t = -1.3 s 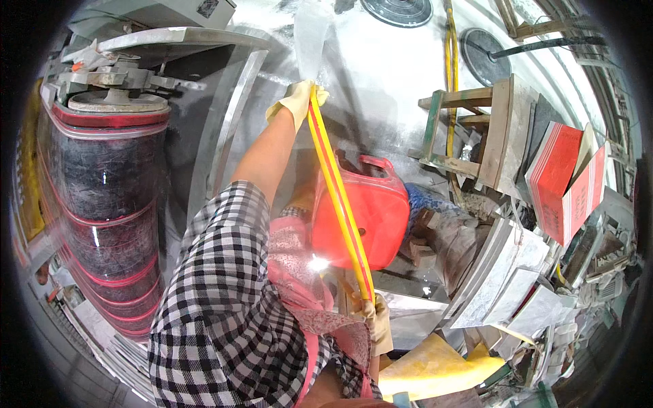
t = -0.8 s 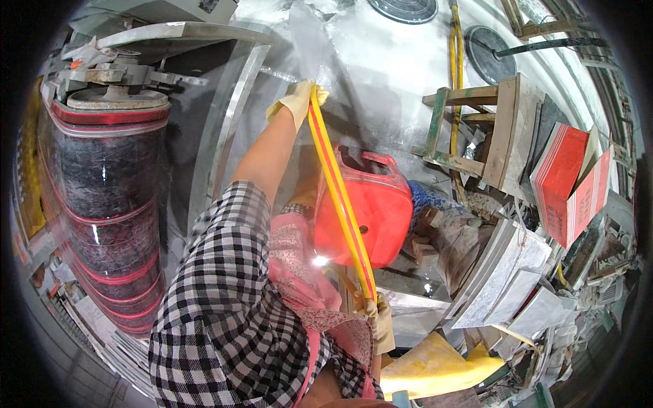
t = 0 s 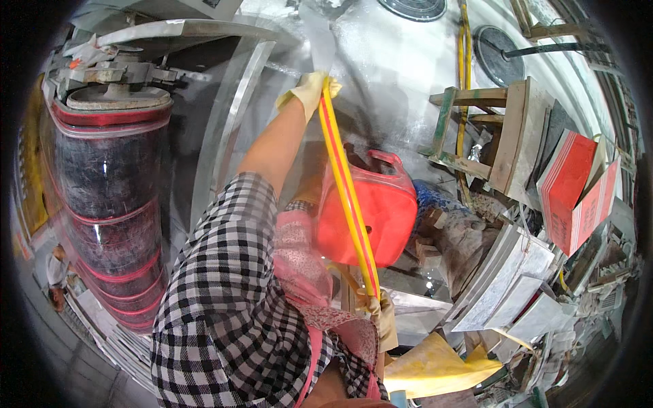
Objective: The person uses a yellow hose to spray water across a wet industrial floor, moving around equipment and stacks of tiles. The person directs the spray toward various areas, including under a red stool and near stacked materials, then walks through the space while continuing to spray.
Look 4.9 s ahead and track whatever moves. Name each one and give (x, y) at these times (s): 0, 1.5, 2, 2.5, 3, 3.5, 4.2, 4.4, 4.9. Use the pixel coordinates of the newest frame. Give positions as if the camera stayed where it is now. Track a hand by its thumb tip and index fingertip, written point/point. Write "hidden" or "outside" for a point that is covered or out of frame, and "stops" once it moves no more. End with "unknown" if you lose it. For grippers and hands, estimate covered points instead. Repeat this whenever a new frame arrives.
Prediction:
yellow hose with red stripe: (347, 192) (365, 155) (376, 136) (373, 128) (371, 126) (385, 138) (391, 118) (386, 116) (377, 115)
left hand: (326, 71)/(333, 78) (302, 39)/(313, 44) (302, 32)/(309, 33) (310, 29)/(321, 32) (306, 25)/(320, 29) (308, 40)/(316, 41) (333, 1)/(341, 4) outside/(335, 3) (297, 2)/(305, 3)
right hand: (375, 299)/(367, 295) (397, 283)/(381, 282) (411, 265)/(393, 266) (412, 264)/(393, 269) (411, 263)/(393, 264) (424, 259)/(405, 264) (418, 254)/(396, 256) (415, 254)/(394, 256) (411, 246)/(391, 251)

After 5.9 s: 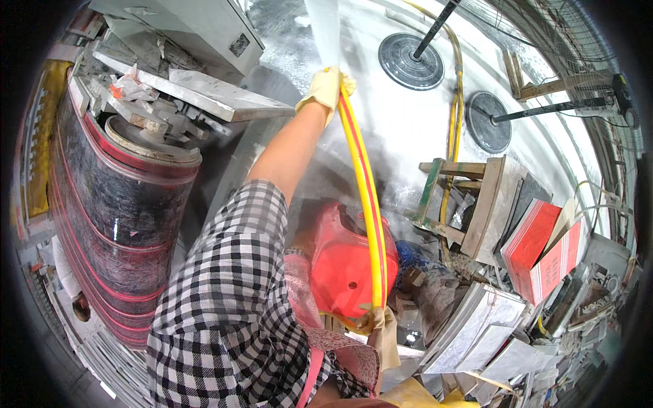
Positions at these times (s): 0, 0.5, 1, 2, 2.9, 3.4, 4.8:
yellow hose with red stripe: (367, 192) (356, 210) (348, 212) (340, 223) (346, 214) (372, 231) (441, 240)
left hand: (336, 69)/(345, 76) (327, 94)/(337, 102) (337, 87)/(345, 95) (346, 95)/(352, 106) (364, 79)/(372, 92) (408, 106)/(412, 121) (470, 119)/(469, 131)
right hand: (380, 309)/(367, 310) (376, 324)/(366, 324) (366, 322)/(357, 322) (359, 333)/(353, 334) (358, 328)/(351, 327) (364, 343)/(357, 339) (399, 340)/(384, 339)

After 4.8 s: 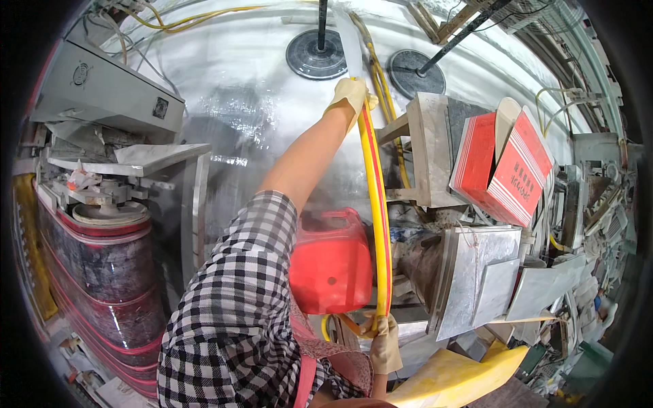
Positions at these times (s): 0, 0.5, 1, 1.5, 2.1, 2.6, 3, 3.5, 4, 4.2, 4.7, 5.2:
yellow hose with red stripe: (377, 202) (361, 212) (353, 207) (331, 213) (310, 264) (312, 265) (294, 285) (301, 279) (325, 271) (339, 240) (358, 139) (407, 108)
left hand: (362, 78)/(368, 89) (371, 93)/(376, 105) (370, 89)/(372, 101) (340, 102)/(345, 115) (324, 165)/(327, 175) (307, 149)/(314, 159) (269, 185)/(276, 194) (297, 148)/(303, 159) (311, 132)/(316, 144) (331, 116)/(330, 126) (379, 76)/(373, 85) (459, 72)/(453, 80)
right hand: (383, 317)/(372, 322) (371, 324)/(361, 323) (363, 327)/(351, 323) (356, 330)/(349, 327) (354, 359)/(352, 359) (352, 359)/(349, 360) (347, 359)/(348, 363) (343, 378)/(341, 369) (358, 374)/(353, 369) (362, 350)/(354, 350) (399, 243)/(382, 261) (402, 217)/(388, 239)

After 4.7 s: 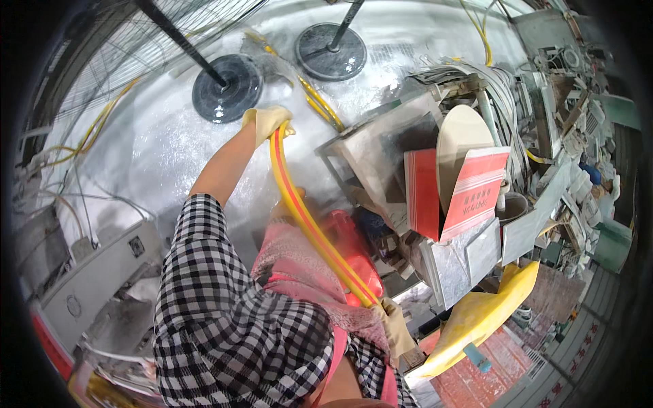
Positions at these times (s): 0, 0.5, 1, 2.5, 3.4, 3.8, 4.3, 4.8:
yellow hose with red stripe: (306, 224) (333, 176) (377, 156) (379, 146) (350, 188) (365, 183) (366, 171) (350, 183)
left hand: (289, 117)/(289, 128) (371, 69)/(368, 81) (425, 50)/(422, 61) (430, 32)/(425, 44) (354, 72)/(357, 82) (368, 64)/(372, 76) (384, 46)/(385, 59) (353, 66)/(355, 78)
right hand: (375, 308)/(371, 309) (369, 294)/(368, 299) (384, 287)/(374, 287) (375, 280)/(368, 281) (377, 301)/(373, 304) (380, 299)/(372, 298) (374, 288)/(368, 291) (373, 294)/(368, 298)

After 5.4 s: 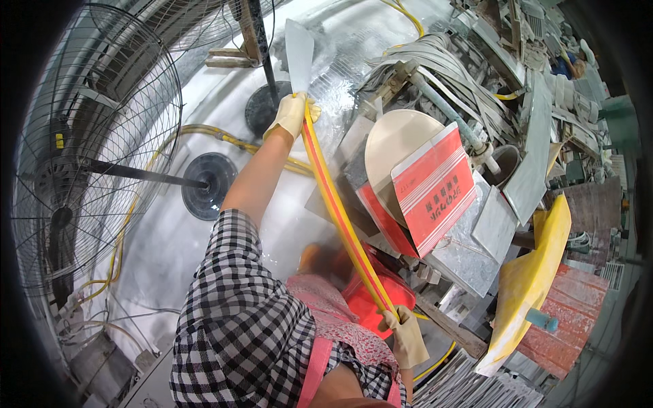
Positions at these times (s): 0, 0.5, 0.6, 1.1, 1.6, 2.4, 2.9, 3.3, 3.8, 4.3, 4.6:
yellow hose with red stripe: (335, 212) (327, 221) (325, 218) (324, 205) (320, 203) (326, 189) (330, 178) (334, 172) (320, 176) (331, 173) (334, 174)
left hand: (304, 93)/(313, 101) (303, 104)/(310, 113) (307, 99)/(314, 109) (313, 78)/(321, 88) (328, 69)/(333, 83) (341, 48)/(347, 60) (346, 33)/(350, 46) (365, 25)/(367, 39) (350, 34)/(351, 46) (353, 27)/(354, 39) (356, 25)/(358, 37)
right hand: (385, 313)/(384, 316) (382, 315)/(380, 317) (380, 315)/(380, 317) (378, 311)/(379, 312) (373, 310)/(374, 308) (372, 304)/(372, 304) stops

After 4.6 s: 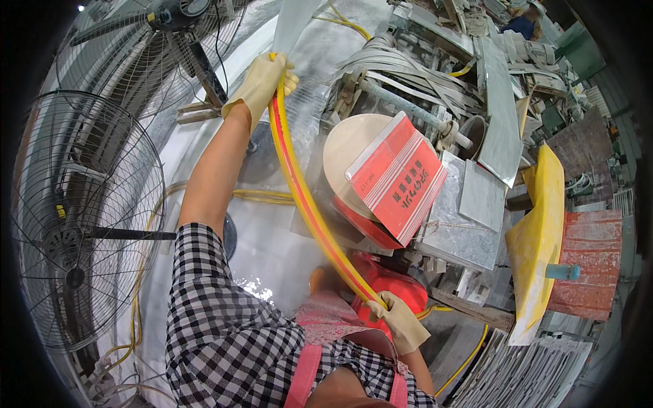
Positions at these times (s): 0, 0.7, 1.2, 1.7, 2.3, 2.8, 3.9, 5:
yellow hose with red stripe: (299, 192) (288, 241) (290, 220) (307, 247) (309, 257) (299, 229) (316, 192) (317, 187)
left hand: (284, 56)/(290, 66) (263, 124)/(268, 134) (256, 103)/(266, 113) (260, 152)/(269, 159) (254, 165)/(263, 172) (283, 112)/(288, 120) (308, 48)/(310, 60) (317, 46)/(319, 57)
right hand: (369, 303)/(371, 306) (365, 317)/(370, 316) (370, 312)/(372, 313) (385, 319)/(390, 323) (385, 320)/(386, 322) (374, 316)/(377, 317) (372, 301)/(371, 301) (371, 300)/(369, 301)

